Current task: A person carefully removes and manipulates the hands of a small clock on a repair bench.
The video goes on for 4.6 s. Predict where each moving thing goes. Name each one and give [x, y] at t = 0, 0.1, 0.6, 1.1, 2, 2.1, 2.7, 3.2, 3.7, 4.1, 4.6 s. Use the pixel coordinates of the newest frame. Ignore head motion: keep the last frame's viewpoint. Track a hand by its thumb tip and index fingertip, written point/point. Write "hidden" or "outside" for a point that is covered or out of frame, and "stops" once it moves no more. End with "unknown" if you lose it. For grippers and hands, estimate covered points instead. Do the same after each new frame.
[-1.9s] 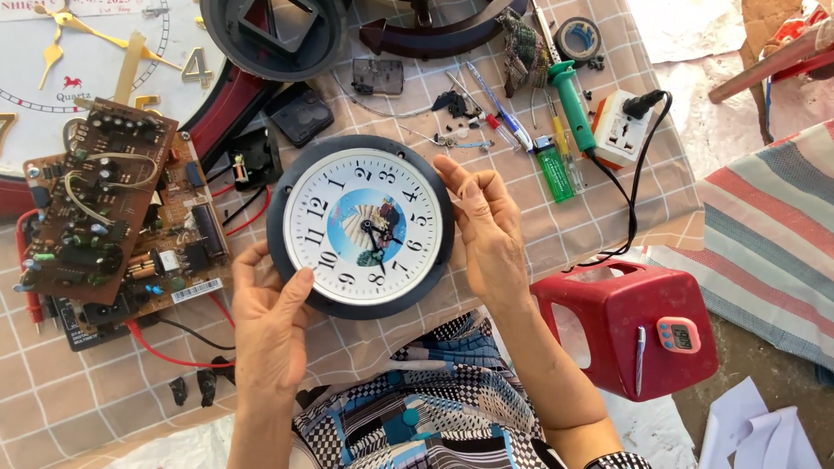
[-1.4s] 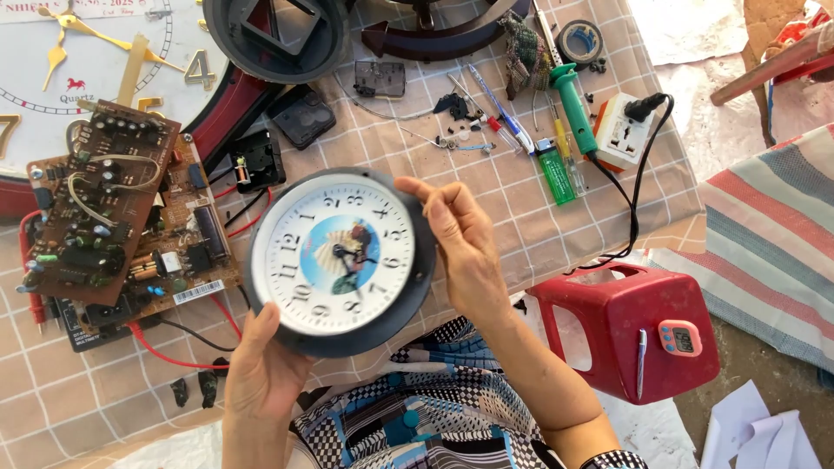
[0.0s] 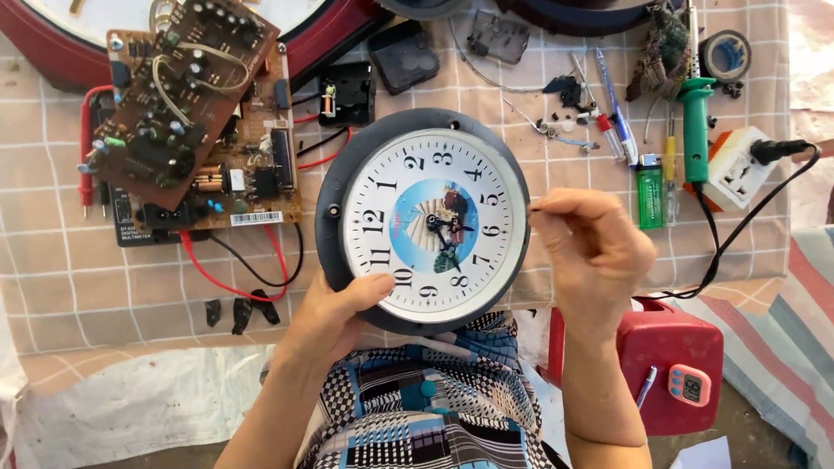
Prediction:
small round clock dial with dark rim: [425, 221] [423, 221] [425, 232] [428, 240] [425, 238] [425, 238] [422, 235] [438, 235] [439, 237] [421, 227] [411, 227]
ornate black clock hands: [446, 238] [446, 238] [448, 255] [449, 263] [454, 260] [453, 260] [444, 257] [457, 260] [453, 250] [437, 247] [441, 251]
left hand: [395, 278]/[397, 231] [400, 284]/[401, 234] [416, 311]/[417, 266] [417, 317]/[416, 282] [419, 316]/[421, 276] [420, 317]/[422, 282] [420, 310]/[421, 282] [440, 325]/[435, 275] [448, 326]/[418, 254] [423, 303]/[413, 254] [422, 292]/[419, 273]
right hand: [527, 207]/[547, 208] [503, 213]/[514, 220] [453, 223]/[449, 233] [450, 230]/[448, 241] [454, 227]/[452, 238] [452, 228]/[452, 238] [449, 228]/[449, 245] [458, 236]/[472, 241] [456, 234]/[471, 244] [438, 222]/[444, 226] [428, 228]/[440, 229]

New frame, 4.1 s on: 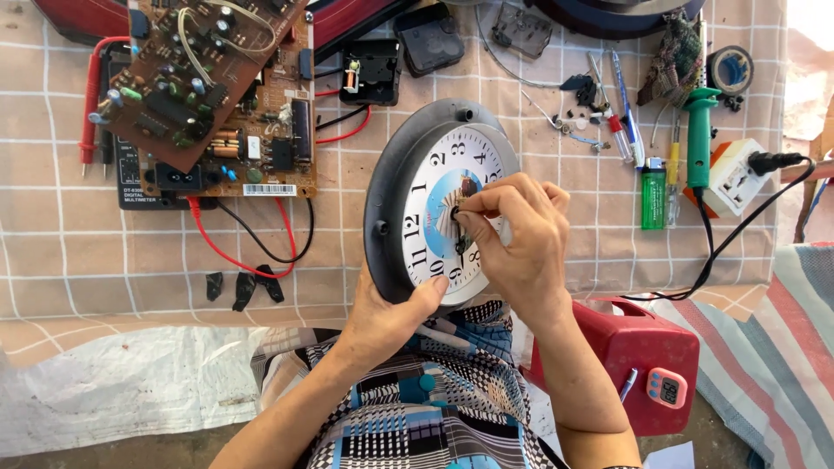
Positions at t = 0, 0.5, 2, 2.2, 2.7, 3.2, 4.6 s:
small round clock dial with dark rim: [446, 206] [443, 203] [443, 163] [443, 163] [449, 158] stops
ornate black clock hands: [459, 228] [461, 232] [471, 175] [476, 173] [488, 184] [439, 177] [494, 208]
left hand: [439, 283]/[434, 234] [443, 271]/[443, 250] [446, 198]/[425, 166] [438, 196]/[407, 148] [409, 195]/[368, 144] [443, 193]/[445, 162] [499, 209]/[491, 187]
right hand: [462, 202]/[469, 206] [450, 208]/[462, 210] [479, 165]/[481, 175] [488, 160]/[491, 169] [494, 165]/[496, 151] [551, 117]/[547, 127] [497, 198]/[496, 200]

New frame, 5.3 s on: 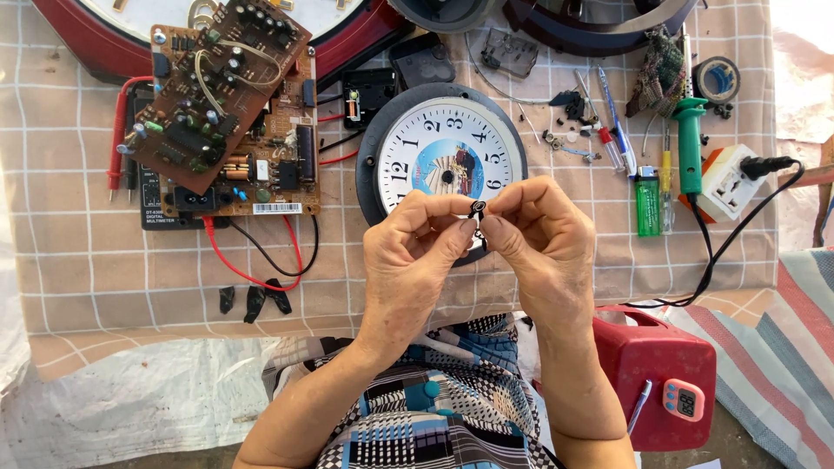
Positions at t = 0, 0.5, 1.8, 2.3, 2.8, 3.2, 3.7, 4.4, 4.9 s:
ornate black clock hands: [477, 220] [475, 222] [493, 239] [505, 314] [503, 257] [506, 257] [509, 257] [508, 225] [508, 242]
left hand: [476, 221]/[474, 203] [470, 221]/[474, 207] [488, 241]/[493, 231] [512, 288]/[523, 297] [496, 262]/[493, 271] [498, 259]/[497, 267] [499, 260]/[505, 264] [502, 234]/[506, 229] [505, 249]/[507, 250]
right hand: [478, 211]/[490, 206] [476, 214]/[489, 206] [493, 227]/[499, 234] [537, 292]/[522, 290] [524, 255]/[517, 247] [503, 255]/[507, 257] [511, 248]/[515, 263] [507, 219]/[509, 235] [513, 227]/[514, 248]

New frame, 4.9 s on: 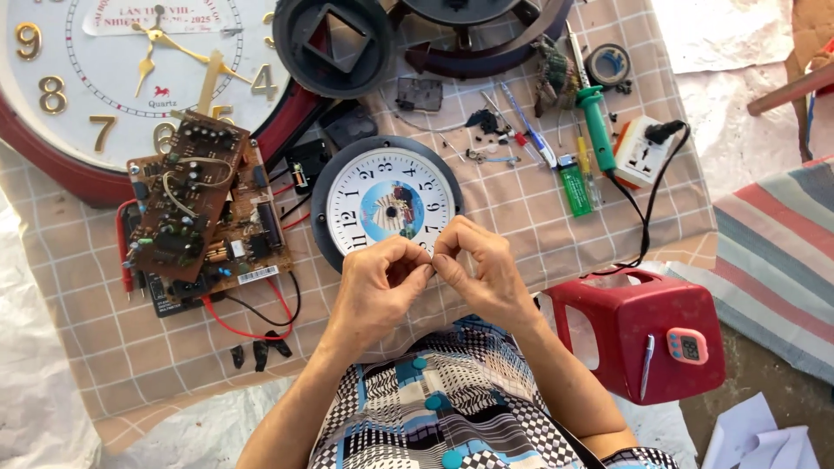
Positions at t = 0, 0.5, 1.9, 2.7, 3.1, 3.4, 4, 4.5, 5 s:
ornate black clock hands: [431, 263] [463, 247] [424, 251] [416, 261] [413, 265] [414, 261] [407, 269] [420, 274] [411, 289]
left hand: [432, 269]/[432, 269] [395, 233]/[418, 227] [410, 248]/[418, 241] [414, 264]/[414, 259] [414, 267]/[416, 267] [411, 264]/[412, 263] [409, 272]/[410, 269] [422, 283]/[422, 283] [412, 295]/[413, 296]
right hand: [430, 252]/[437, 267] [479, 222]/[479, 233] [438, 235]/[443, 252] [418, 253]/[426, 262] [415, 255]/[423, 265] [425, 248]/[418, 262] [407, 262]/[411, 274] [421, 271]/[426, 285] [409, 283]/[418, 299]

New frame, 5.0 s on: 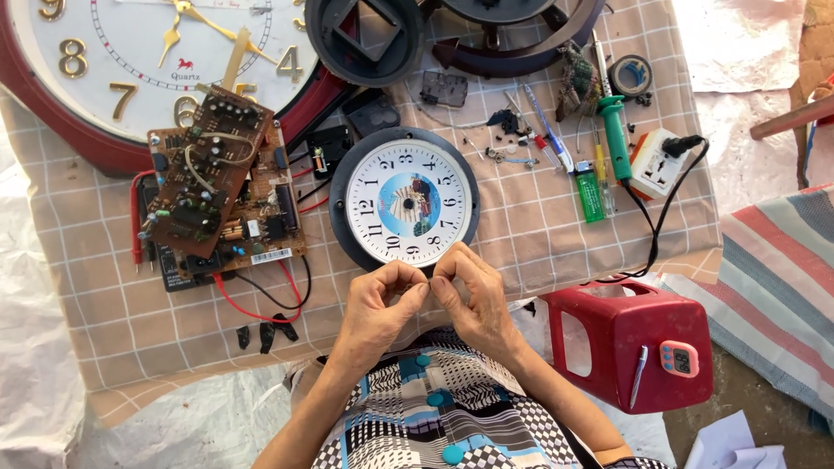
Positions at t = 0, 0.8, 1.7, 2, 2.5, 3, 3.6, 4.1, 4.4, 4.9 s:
small round clock dial with dark rim: [404, 202] [404, 202] [404, 202] [404, 202] [404, 202] [404, 202] [404, 202] [404, 202] [405, 208] [446, 205]
ornate black clock hands: [430, 280] [420, 293] [420, 311] [414, 301] [313, 271] [305, 271] [278, 270] [319, 267] [346, 244] [388, 252]
left hand: [430, 287]/[430, 288] [420, 299]/[420, 298] [425, 311]/[425, 311] [411, 303]/[413, 306] [313, 280]/[308, 268] [302, 280]/[299, 272] [276, 277]/[270, 267] [320, 270]/[318, 266] [348, 248]/[347, 243] [390, 253]/[386, 247]
right hand: [430, 274]/[436, 290] [424, 292]/[430, 302] [422, 305]/[434, 320] [456, 275]/[460, 283] [687, 188]/[689, 193] [657, 155]/[658, 155] [675, 190]/[682, 186] [525, 207]/[525, 200] [458, 200]/[482, 174] [502, 204]/[513, 181]

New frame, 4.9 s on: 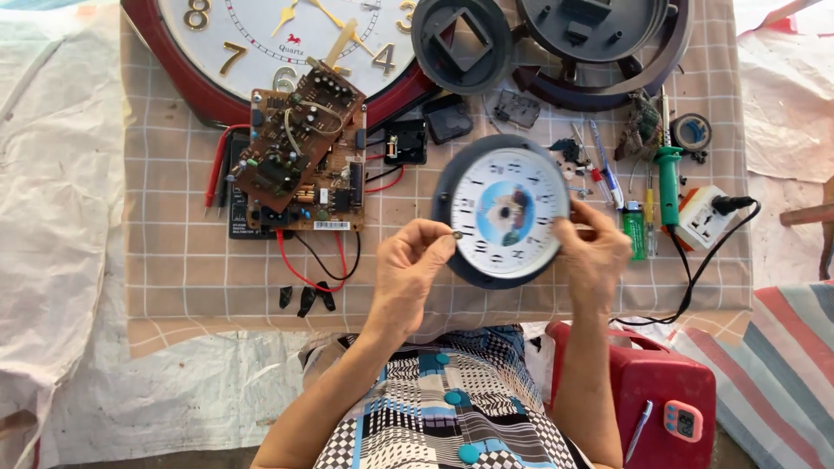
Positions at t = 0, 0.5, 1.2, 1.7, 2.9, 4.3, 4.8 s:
small round clock dial with dark rim: [502, 211] [530, 116] [497, 124] stops
ornate black clock hands: [457, 234] [380, 235] [478, 225] [489, 237] hidden hidden [470, 234]
left hand: [459, 236]/[456, 230] [378, 241]/[377, 237] [471, 228]/[473, 230] [480, 241]/[476, 242] [472, 232]/[475, 224] [486, 242]/[489, 241] [465, 137]/[440, 100]
right hand: [557, 220]/[571, 201] [586, 143]/[594, 125] [566, 155]/[576, 139] [567, 232]/[566, 222] [571, 252]/[569, 243] [535, 239]/[531, 230] [551, 241]/[544, 233]

